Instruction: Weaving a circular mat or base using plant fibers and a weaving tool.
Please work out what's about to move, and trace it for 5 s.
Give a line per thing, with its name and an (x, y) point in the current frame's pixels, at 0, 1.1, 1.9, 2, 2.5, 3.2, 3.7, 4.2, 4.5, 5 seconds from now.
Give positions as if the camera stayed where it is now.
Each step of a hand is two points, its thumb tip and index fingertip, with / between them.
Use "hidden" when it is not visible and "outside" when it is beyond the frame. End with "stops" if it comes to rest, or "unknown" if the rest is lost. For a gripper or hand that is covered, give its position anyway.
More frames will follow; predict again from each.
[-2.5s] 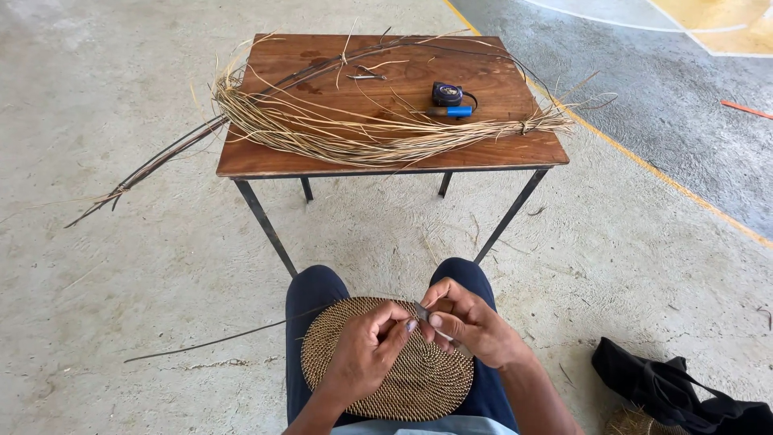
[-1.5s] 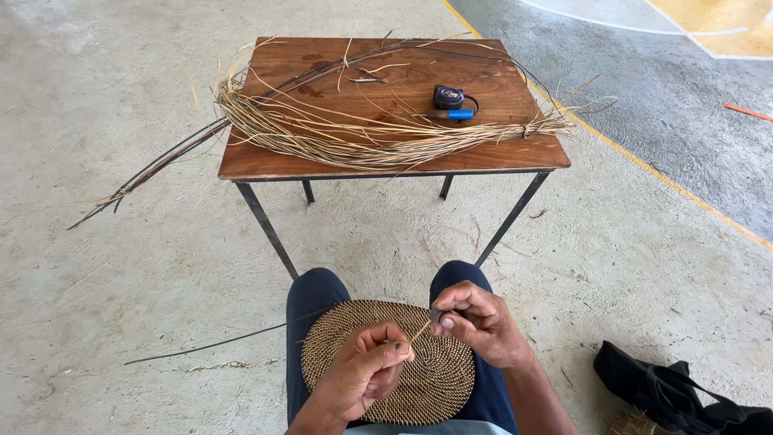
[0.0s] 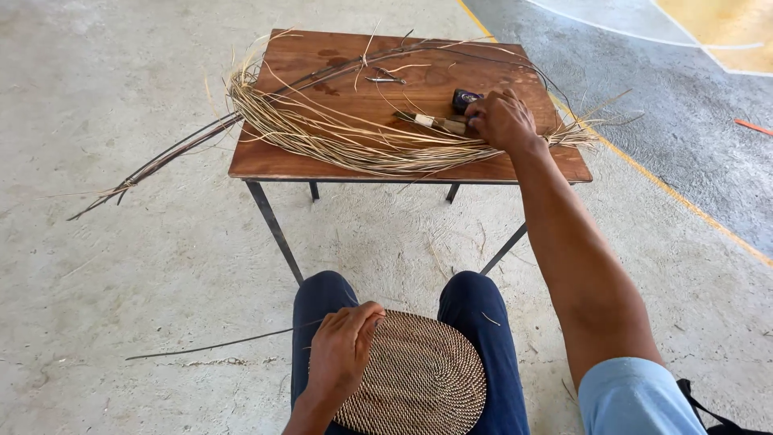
oval woven mat: (405, 372) (394, 368) (395, 330) (395, 330) (403, 331) (414, 342) (419, 344) (415, 348) (412, 347) (414, 353)
blue-handled awl: hidden (545, 225) (412, 357) (413, 358) (417, 368) (422, 399) (446, 406) (465, 330) (464, 375) (462, 320)
thin pale weaving strand: hidden (317, 278) (362, 256) (363, 257) (371, 273) (397, 294) (405, 290) (404, 286) (404, 283) (441, 267)
left hand: (379, 320)/(378, 310) (336, 303)/(333, 310) (380, 303)/(381, 292) (380, 304)/(381, 294) (392, 313)/(390, 307) (409, 340)/(405, 333) (409, 339)/(406, 331) (408, 329)/(409, 318) (410, 344)/(413, 325) (410, 344)/(410, 311)
right hand: (471, 123)/(469, 115) (549, 217)/(538, 209) (412, 335)/(398, 318) (413, 330)/(395, 318) (422, 338)/(399, 324) (424, 368)/(411, 346) (447, 367)/(419, 351) (432, 327)/(447, 343) (428, 351)/(423, 364) (428, 313)/(427, 310)

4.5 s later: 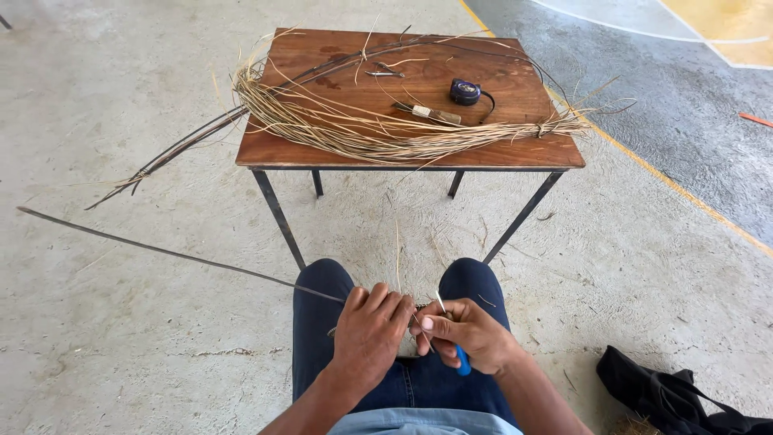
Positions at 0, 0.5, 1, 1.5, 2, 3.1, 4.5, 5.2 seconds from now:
oval woven mat: (406, 317) (406, 319) (406, 317) (407, 316) (403, 316) (401, 320) (392, 314) (390, 327)
blue-handled awl: (454, 338) (452, 289) (445, 294) (448, 297) (445, 307) (439, 323) (444, 324) (444, 348)
thin pale weaving strand: (399, 260) (434, 244) (432, 242) (432, 242) (436, 256) (431, 265) (424, 270) (418, 282)
left hand: (406, 317)/(409, 300) (405, 315)/(404, 284) (400, 322)/(405, 293) (400, 323)/(405, 296) (399, 315)/(405, 292) (395, 325)/(403, 305) (387, 321)/(371, 313) (378, 329)/(378, 322)
right hand: (422, 322)/(418, 335) (423, 288)/(422, 286) (415, 292)/(415, 292) (418, 288)/(418, 292) (415, 296)/(412, 309) (413, 305)/(409, 317) (419, 318)/(419, 313) (414, 342)/(404, 333)

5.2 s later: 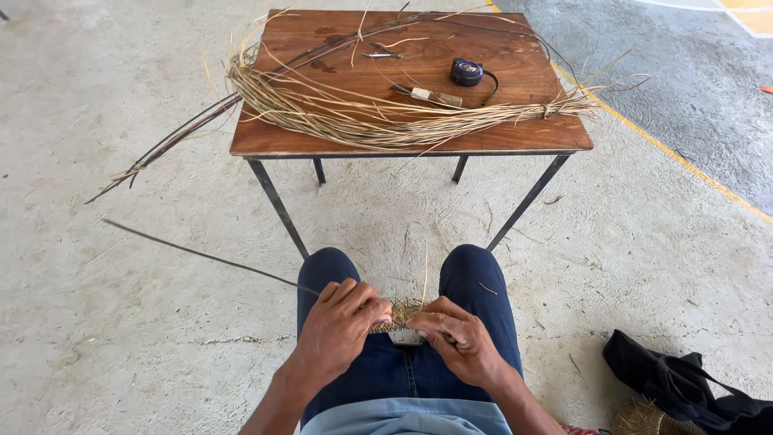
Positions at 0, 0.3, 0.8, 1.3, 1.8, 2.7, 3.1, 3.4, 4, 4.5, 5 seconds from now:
oval woven mat: (396, 317) (396, 314) (406, 305) (410, 298) (406, 302) (412, 306) (412, 305) (413, 303) (403, 292) (399, 299) (404, 295)
blue-handled awl: (452, 338) (456, 340) (455, 295) (451, 274) (444, 270) (448, 290) (447, 293) (454, 296) (438, 287) (434, 306) (506, 303)
thin pale weaving strand: (425, 272) (431, 267) (431, 252) (419, 265) (407, 278) (431, 255) (439, 250) (454, 244) (429, 238) (424, 248) (450, 321)
left hand: (384, 319)/(384, 312) (399, 336)/(381, 327) (401, 307)/(399, 294) (404, 284)/(408, 278) (400, 297)/(396, 291) (407, 309)/(404, 303) (406, 308)/(403, 303) (407, 307)/(404, 302) (406, 261)/(405, 259) (406, 263)/(404, 263) (402, 268)/(411, 260)
right hand: (421, 332)/(411, 323) (422, 333)/(413, 324) (428, 293)/(423, 284) (422, 272)/(423, 276) (412, 273)/(411, 277) (415, 292)/(418, 304) (416, 293)/(416, 302) (418, 294)/(418, 302) (413, 275)/(421, 262) (411, 288)/(419, 273) (467, 281)/(476, 257)

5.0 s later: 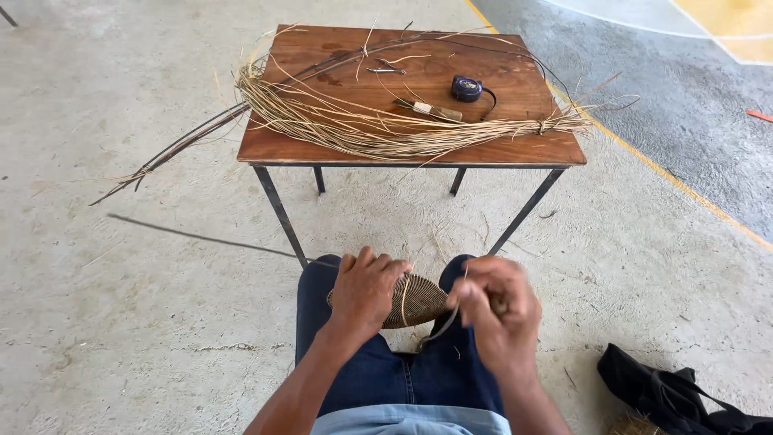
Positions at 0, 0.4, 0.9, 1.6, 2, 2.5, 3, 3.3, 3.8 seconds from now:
blue-handled awl: (498, 306) (458, 276) (445, 290) (448, 291) (434, 345) (421, 344) (412, 344) stops
thin pale weaving strand: (444, 324) (442, 282) (436, 284) (448, 265) (389, 356) (383, 360) (392, 363) (390, 365) (398, 364)
left hand: (398, 275)/(406, 266) (395, 289)/(403, 278) (392, 296)/(400, 283) (394, 291)/(397, 279) (404, 291)/(403, 277) (404, 287)/(400, 276) (406, 291)/(402, 279) (407, 291)/(404, 280) (409, 297)/(407, 289)
right hand: (460, 285)/(469, 261) (427, 264)/(426, 256) (417, 270)/(414, 270) (421, 262)/(418, 268) (432, 362)/(429, 339) (417, 314)/(407, 309) (424, 315)/(401, 311) stops

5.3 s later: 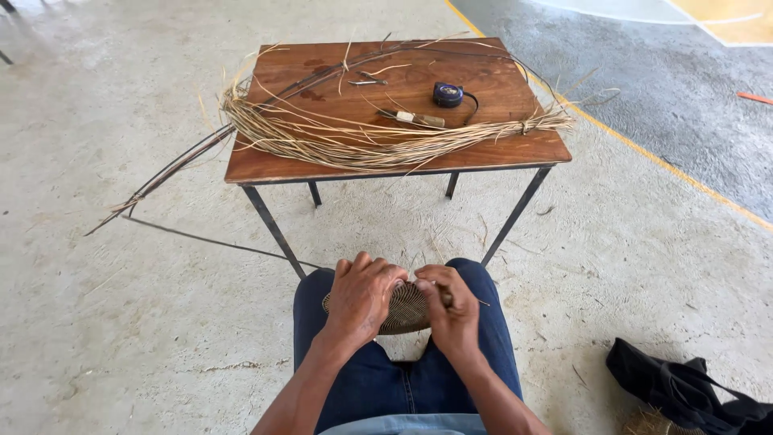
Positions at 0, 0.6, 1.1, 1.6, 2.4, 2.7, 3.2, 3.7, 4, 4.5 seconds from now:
blue-handled awl: (446, 297) (454, 299) (462, 300) (453, 289) (433, 293) (429, 291) (431, 291) (443, 296) (437, 307) (447, 349)
thin pale weaving strand: (411, 278) (464, 351) (432, 354) (448, 373) (483, 340) (475, 305) (462, 317) (426, 274) (398, 241) (491, 305)
left hand: (397, 280)/(403, 277) (393, 285)/(400, 282) (395, 303)/(403, 294) (395, 308)/(399, 298) (394, 313)/(397, 300) (397, 312)/(394, 304) (401, 305)/(397, 300) (397, 276)/(399, 271) (399, 278)/(400, 273) (405, 307)/(402, 297)
right hand: (421, 285)/(419, 280) (494, 357)/(487, 353) (440, 286)/(435, 267) (424, 278)/(420, 276) (405, 294)/(403, 297) (404, 296)/(403, 303) (404, 296)/(405, 302) (417, 286)/(412, 272) (417, 296)/(414, 288) (413, 343)/(411, 322)

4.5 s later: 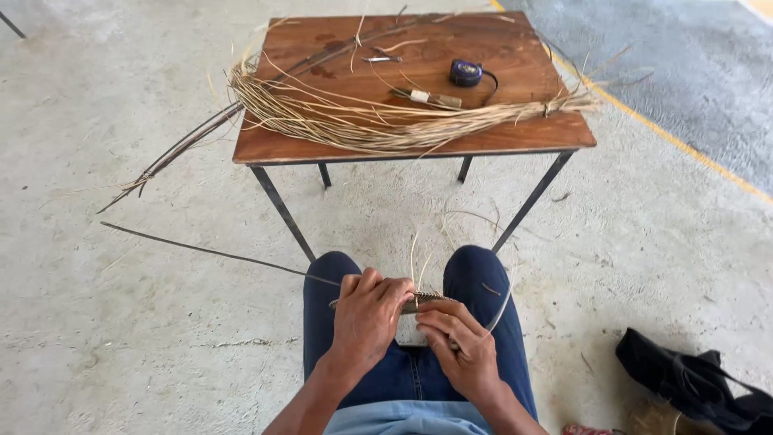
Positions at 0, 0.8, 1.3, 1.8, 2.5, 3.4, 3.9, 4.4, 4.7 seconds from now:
blue-handled awl: (454, 344) (454, 339) hidden hidden (464, 273) (550, 225) (454, 279) (478, 263) (500, 259)
thin pale weaving strand: (501, 302) (490, 249) (449, 279) (455, 285) (489, 373) (491, 375) (480, 373) (493, 363) (488, 334)
left hand: (413, 301)/(410, 290) (412, 302)/(410, 290) (418, 300)/(414, 290) (420, 301)/(415, 292) (412, 317)/(412, 307) (408, 307)/(410, 296) (409, 305)/(411, 292) (411, 313)/(410, 305) (420, 307)/(412, 295)
right hand: (420, 337)/(418, 316) (428, 322)/(423, 314) (415, 336)/(413, 327) (418, 341)/(415, 333) (452, 236)/(442, 240) (538, 189)/(527, 189) (428, 273)/(426, 274) (467, 231)/(461, 241) (492, 219)/(487, 235)

